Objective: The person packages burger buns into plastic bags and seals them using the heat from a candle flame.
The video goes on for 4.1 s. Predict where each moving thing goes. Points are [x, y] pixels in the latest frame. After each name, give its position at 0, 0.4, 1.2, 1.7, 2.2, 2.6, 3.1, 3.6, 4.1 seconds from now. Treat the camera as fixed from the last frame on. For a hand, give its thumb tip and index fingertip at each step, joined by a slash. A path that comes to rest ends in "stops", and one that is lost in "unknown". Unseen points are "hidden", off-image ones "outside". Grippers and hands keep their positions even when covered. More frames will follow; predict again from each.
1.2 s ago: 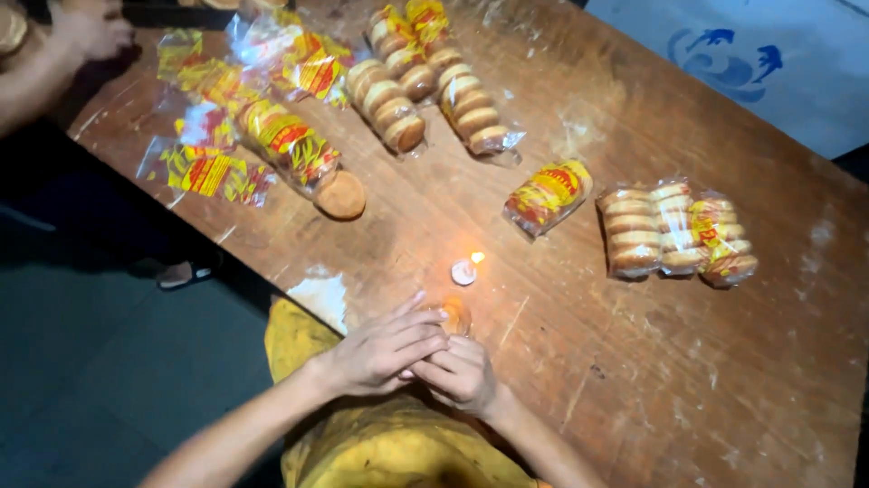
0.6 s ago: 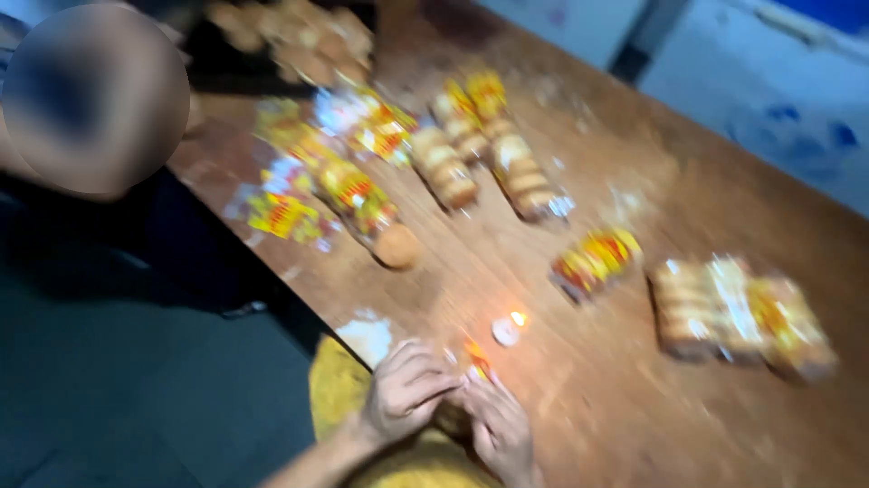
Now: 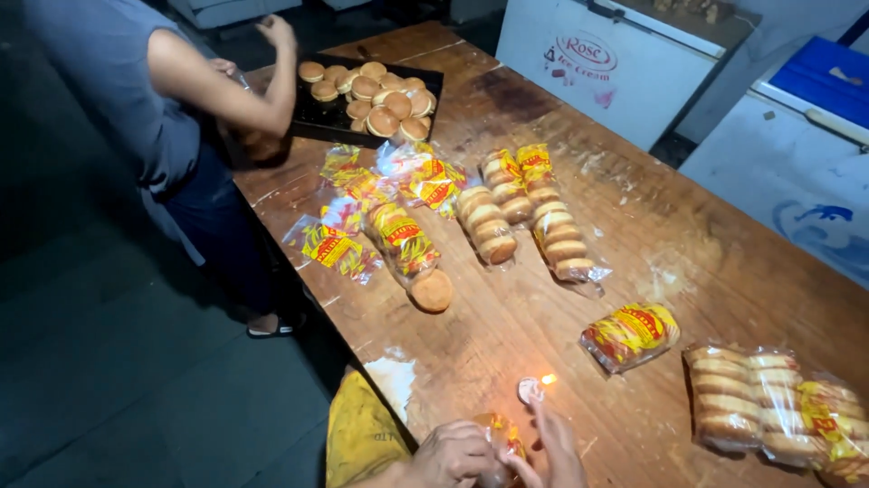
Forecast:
clear plastic bag of stacked buns with yellow-red label: [498, 449] [491, 455] [500, 454] [499, 460] [497, 468] [510, 471] outside [509, 484] outside
left hand: [478, 473]/[487, 467] [480, 457]/[493, 456] [534, 397]/[528, 394] [531, 406]/[527, 404] [533, 414]/[529, 411] [527, 429]/[519, 429] [501, 442]/[499, 430] [492, 433]/[512, 430] [360, 453]/[379, 437]
right hand: [504, 466]/[518, 424] [492, 480]/[504, 443] [547, 407]/[534, 419] [544, 416]/[531, 425] [545, 423]/[534, 428] [543, 438]/[541, 449] outside/[536, 449] outside/[540, 470] outside

